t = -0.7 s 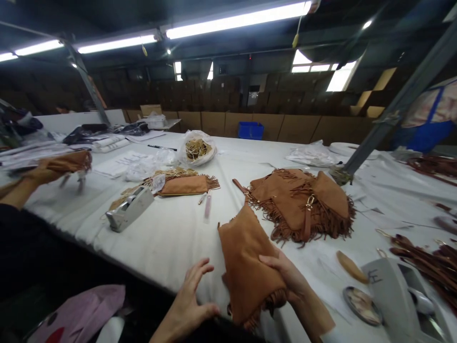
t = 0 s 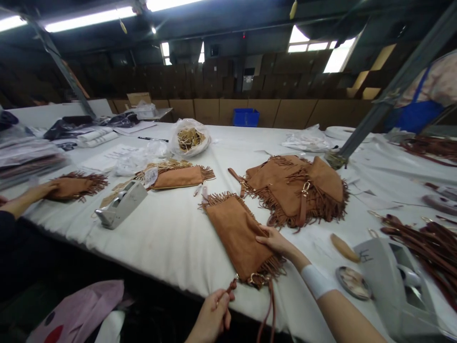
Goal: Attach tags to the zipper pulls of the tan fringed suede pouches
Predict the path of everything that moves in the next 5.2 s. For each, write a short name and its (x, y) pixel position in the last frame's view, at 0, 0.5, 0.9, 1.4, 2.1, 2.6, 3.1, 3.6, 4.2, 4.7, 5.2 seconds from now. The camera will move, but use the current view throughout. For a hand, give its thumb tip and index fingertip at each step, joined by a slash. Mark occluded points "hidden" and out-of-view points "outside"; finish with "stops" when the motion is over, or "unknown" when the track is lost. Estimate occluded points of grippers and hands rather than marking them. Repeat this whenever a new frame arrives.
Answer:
long translucent white sleeve: hidden hidden hidden hidden hidden hidden hidden (287, 288) (267, 273) (276, 277) (287, 266)
left hand: (231, 289)/(235, 299) (227, 295)/(227, 312) (251, 300)/(257, 268) unknown
right hand: (254, 238)/(249, 231) (289, 280)/(267, 252) (279, 334)/(264, 324) (314, 304)/(310, 292) (374, 316)/(352, 285) (342, 290)/(331, 282) (331, 278)/(331, 288) (288, 294)/(285, 292) (273, 296)/(283, 315) (276, 290)/(279, 303) (286, 268)/(284, 284)

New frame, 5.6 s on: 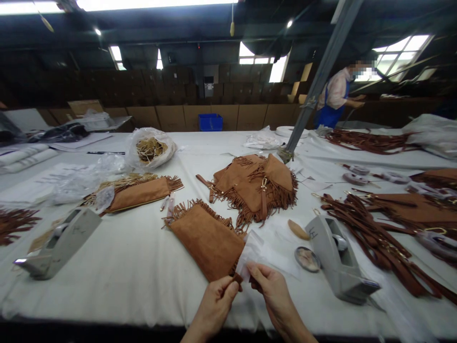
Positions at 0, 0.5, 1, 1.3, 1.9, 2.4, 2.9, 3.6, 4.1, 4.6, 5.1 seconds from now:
tan fringed suede pouch: (207, 240) (206, 238) (205, 239) (208, 243) (207, 240) (205, 240) (205, 241) (202, 244) (201, 245) stops
long translucent white sleeve: (249, 257) (245, 263) (246, 254) (210, 330) (197, 339) outside (195, 339) (197, 320) (193, 319) (192, 316) (194, 321)
left hand: (238, 281)/(240, 294) (239, 280)/(239, 295) (231, 288)/(237, 291) (197, 278)/(209, 301) (196, 329)/outside (198, 325)/(196, 338) (204, 309)/(204, 312) (198, 296)/(202, 300) (193, 307)/(203, 318) (192, 313)/(195, 303) (192, 327)/(199, 310)
right hand: (248, 263)/(245, 274) (237, 273)/(236, 277) (229, 279)/(228, 281) (223, 301)/(213, 297) (222, 284)/(222, 277) (207, 287)/(211, 282) (210, 283)/(209, 291) (199, 301)/(198, 304) (195, 299)/(197, 310) (192, 298)/(194, 312) (190, 299)/(195, 316)

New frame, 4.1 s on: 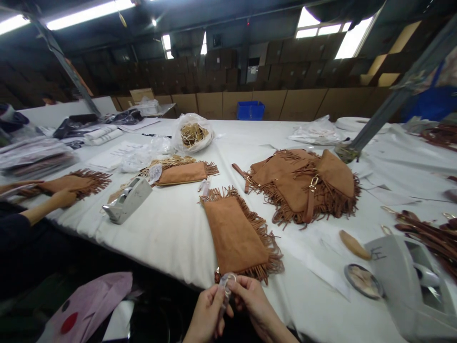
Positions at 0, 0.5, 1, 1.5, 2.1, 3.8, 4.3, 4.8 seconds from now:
long translucent white sleeve: (224, 295) (223, 292) (225, 297) (225, 296) (220, 298) hidden hidden (207, 297)
left hand: (225, 285)/(231, 298) (223, 289)/(225, 282) (223, 301)/(229, 289) (228, 291)/(228, 307) (219, 292)/(219, 307) unknown
right hand: (228, 279)/(228, 289) (223, 277)/(224, 290) (222, 277)/(225, 294) (228, 269)/(228, 294) (261, 271)/(258, 286) outside outside unknown

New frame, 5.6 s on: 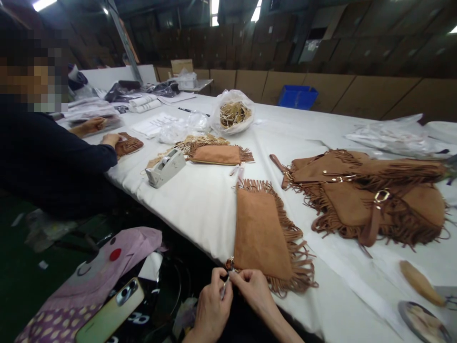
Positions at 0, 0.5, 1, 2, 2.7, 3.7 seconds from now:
long translucent white sleeve: (225, 284) (231, 280) (234, 280) (230, 278) (236, 282) hidden
left hand: (228, 281)/(231, 276) (231, 273)/(233, 283) (232, 270)/(232, 283) (231, 268)/(229, 282) (236, 273)/(235, 278) (253, 259)/(249, 260)
right hand: (232, 270)/(241, 288) (233, 275)/(236, 291) (236, 277)/(247, 270) (239, 274)/(245, 257) (244, 269)/(244, 253) (263, 264)/(261, 252)

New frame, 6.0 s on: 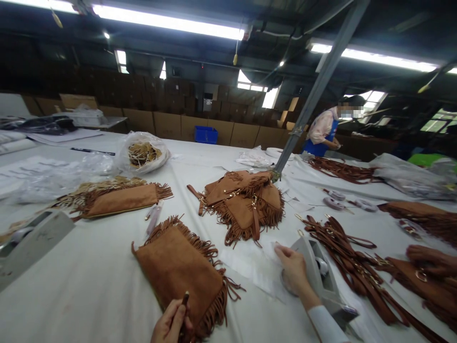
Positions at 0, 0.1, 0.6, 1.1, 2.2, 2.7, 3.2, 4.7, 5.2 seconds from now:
small translucent white sleeve: (276, 252) (274, 254) (230, 283) (202, 293) (202, 316) (202, 319) (207, 321) (205, 278) (200, 290)
left hand: (185, 302)/(189, 312) (184, 301)/(189, 310) (186, 298)/(192, 304) (191, 304)/(195, 320) (199, 313)/(197, 328) (197, 315)/(196, 329) (202, 317)/(199, 335) (192, 306)/(190, 327) (190, 308)/(193, 320)
right hand: (277, 248)/(275, 246) (274, 246)/(272, 247) (229, 263)/(230, 266) (202, 288)/(208, 282) (247, 280)/(242, 279) (287, 276)/(287, 285) (262, 269)/(264, 274) (204, 281)/(205, 293) (195, 298)/(195, 306)

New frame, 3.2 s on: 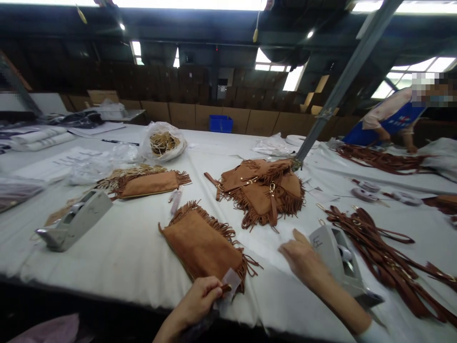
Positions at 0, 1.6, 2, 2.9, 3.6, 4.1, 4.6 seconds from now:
small translucent white sleeve: (228, 290) (225, 254) (222, 264) (195, 308) (190, 337) (193, 339) (196, 329)
left hand: (223, 286)/(221, 299) (214, 276)/(213, 293) (213, 278)/(215, 287) (201, 304)/(201, 295) (195, 323)/(194, 339) (202, 309)/(199, 323) (196, 302)/(197, 319)
right hand: (281, 252)/(283, 257) (225, 256)/(225, 267) (218, 270)/(217, 277) (207, 305)/(198, 302) (209, 300)/(200, 291) (210, 307)/(198, 303) (211, 306)/(203, 297)

